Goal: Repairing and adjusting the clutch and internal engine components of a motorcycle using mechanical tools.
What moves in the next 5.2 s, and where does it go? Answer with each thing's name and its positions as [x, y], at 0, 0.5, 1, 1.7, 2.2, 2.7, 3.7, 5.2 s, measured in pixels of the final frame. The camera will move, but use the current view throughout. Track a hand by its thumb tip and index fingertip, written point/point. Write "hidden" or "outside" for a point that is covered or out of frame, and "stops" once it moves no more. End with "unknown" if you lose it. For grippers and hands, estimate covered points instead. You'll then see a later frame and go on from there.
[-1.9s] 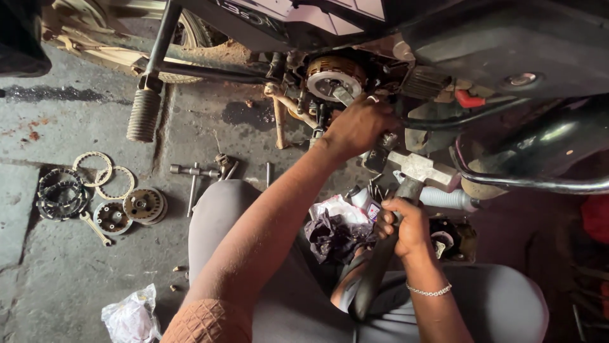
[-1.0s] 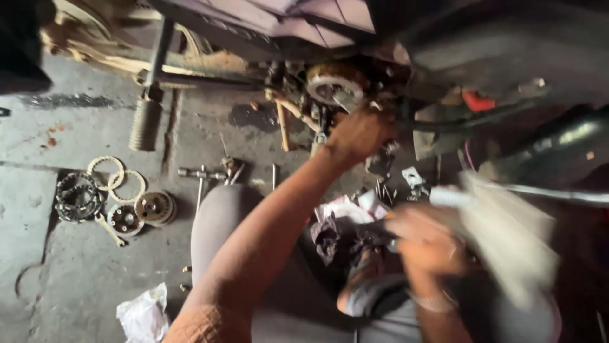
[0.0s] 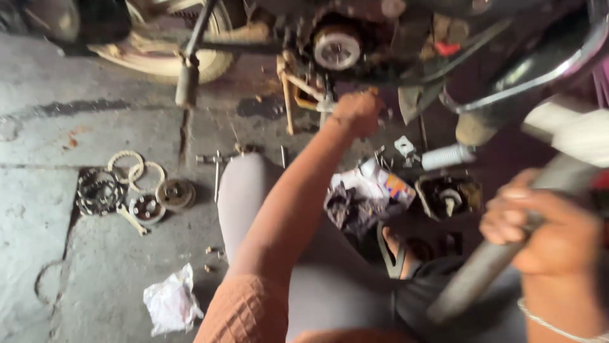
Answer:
sledge hammer with dark handle: [542, 195] [551, 257] [423, 166] [422, 118] [408, 123] [476, 140] [414, 135] [430, 109]
steel bolt-like punch: [362, 110] [338, 129] [322, 125] [363, 84] [358, 77] [363, 78] [368, 69] [374, 60]
left hand: [372, 119]/[379, 113] [361, 129]/[359, 127] [342, 128]/[340, 127] [376, 93]/[389, 80] [369, 86]/[381, 76] [372, 88]/[383, 80] [381, 85]/[390, 64] [379, 70]/[389, 52]
right hand: [521, 192]/[521, 198] [572, 244]/[559, 258] [408, 166]/[410, 168] [408, 113]/[409, 117] [393, 122]/[395, 123] [475, 136]/[470, 140] [403, 137]/[404, 140] [409, 113]/[413, 112]

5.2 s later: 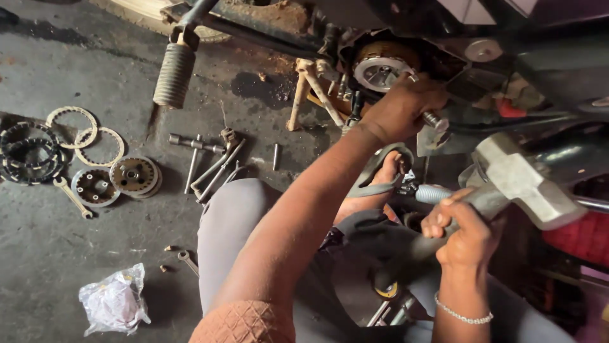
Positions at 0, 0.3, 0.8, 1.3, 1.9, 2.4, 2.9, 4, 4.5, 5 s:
sledge hammer with dark handle: [476, 210] [450, 192] [513, 229] [460, 224] [446, 228] [523, 263] [480, 242] hidden hidden hidden
steel bolt-like punch: [421, 105] [421, 105] [426, 101] [417, 144] [415, 106] [420, 102] [407, 134] hidden hidden hidden
left hand: [421, 118]/[443, 104] [423, 118]/[445, 102] [431, 117]/[448, 98] [418, 153]/[441, 149] [419, 119]/[444, 107] [429, 115]/[443, 97] [410, 151]/[437, 141] [355, 85]/[356, 84] [362, 52]/[351, 60] [362, 45]/[351, 51]
right hand: [448, 202]/[452, 202] [426, 184]/[431, 187] [429, 191]/[433, 194] [433, 221]/[436, 227] [429, 228]/[431, 231] [500, 251]/[499, 251] [464, 237]/[466, 246] outside/[525, 342] unknown

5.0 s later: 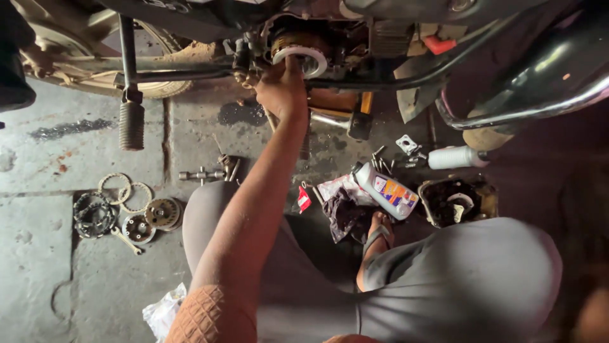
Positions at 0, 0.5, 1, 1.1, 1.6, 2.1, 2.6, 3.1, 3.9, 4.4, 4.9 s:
left hand: [290, 52]/[288, 60] [290, 52]/[285, 60] [292, 54]/[286, 64] [294, 55]/[287, 65] [288, 68]/[292, 79] [288, 69]/[293, 80] [292, 74]/[296, 80] [290, 77]/[293, 84] [297, 79]/[273, 81] [296, 73]/[267, 73] [290, 69]/[294, 79]
right hand: [564, 190]/[554, 165] [338, 117]/[338, 106] [315, 82]/[309, 77] [313, 75]/[307, 73] [313, 63]/[315, 61] [311, 60]/[305, 69] [315, 65]/[312, 70] [312, 70]/[311, 70] [307, 65]/[310, 68] [310, 64]/[313, 64] [295, 62]/[300, 62]

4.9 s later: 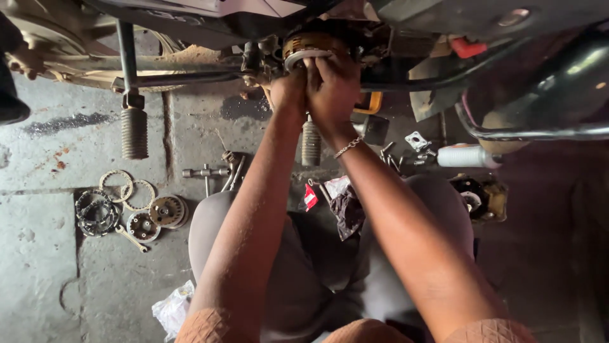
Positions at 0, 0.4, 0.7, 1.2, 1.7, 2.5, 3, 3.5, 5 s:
dark crumpled rag: [347, 213] [347, 213] [361, 214] [387, 214] [379, 223] [342, 236] [339, 228] [339, 236] [385, 232]
bunch of clutch coil springs: [422, 157] [422, 157] [422, 157] [422, 157] [422, 157] [435, 141] [432, 142] [455, 129] [435, 161]
left hand: [302, 62]/[305, 71] [306, 71]/[297, 72] [287, 104]/[284, 115] [322, 232]/[325, 201] [372, 219]/[381, 170] [340, 256]/[353, 230] [358, 248]/[361, 237] [357, 245]/[357, 242] [386, 241]/[386, 197]
right hand: [310, 58]/[316, 58] [335, 106]/[330, 88] [361, 220]/[367, 209] [367, 189]/[370, 185] [375, 184]/[372, 177] [422, 142]/[439, 134] [435, 135]/[438, 134] [484, 118]/[458, 113] [431, 189]/[414, 175]

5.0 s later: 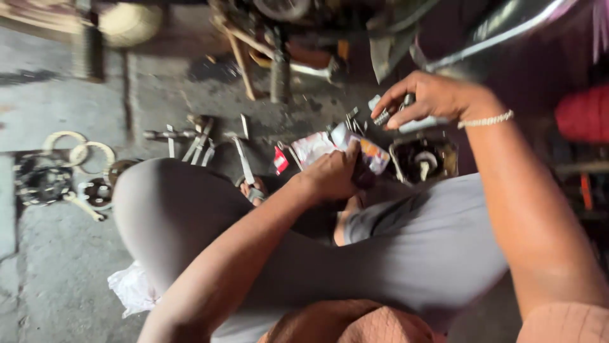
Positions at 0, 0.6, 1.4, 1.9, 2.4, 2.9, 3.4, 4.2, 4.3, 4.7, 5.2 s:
dark crumpled rag: [354, 173] [315, 159] [297, 187] stops
bunch of clutch coil springs: [395, 108] [346, 45] [312, 59] [314, 64] [316, 65] [317, 59] [308, 57] [302, 56] [304, 55] [304, 55] [301, 44]
left hand: [356, 188]/[354, 149] [320, 145]/[316, 131] [275, 33]/[279, 36] [280, 35]/[279, 37] [277, 34]/[283, 41] [279, 32]/[282, 44] [276, 25]/[278, 35] [274, 22]/[277, 32] [276, 24]/[277, 36] [277, 22]/[276, 33] [282, 24]/[272, 35]
right hand: [392, 128]/[377, 119] [331, 35]/[330, 29] [313, 41]/[311, 48] [313, 47]/[308, 52] [314, 49]/[309, 55] [318, 45]/[312, 48] [310, 37]/[305, 43] [307, 37]/[305, 41] [306, 35]/[305, 41] [304, 40]/[303, 42] [298, 29]/[296, 20]

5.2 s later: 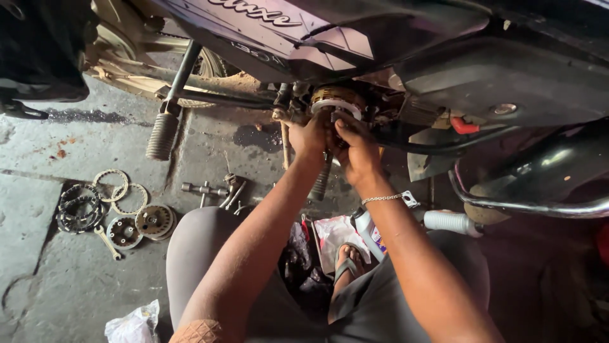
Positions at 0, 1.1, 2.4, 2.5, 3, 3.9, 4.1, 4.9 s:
bunch of clutch coil springs: [339, 136] [349, 126] [331, 147] [331, 147] [333, 144] [332, 142] [331, 144] [329, 134]
left hand: [324, 109]/[311, 113] [318, 114]/[321, 118] [313, 115]/[315, 118] [314, 116]/[315, 117] [317, 129]/[318, 118] [319, 119]/[306, 113] [318, 115]/[308, 114] [312, 110]/[308, 112]
right hand: [339, 123]/[339, 114] [332, 115]/[346, 118] [329, 135]/[328, 131] [329, 132]/[328, 131] [322, 126]/[326, 138] [323, 148]/[323, 148] [328, 146]/[327, 135] [328, 128]/[330, 122]

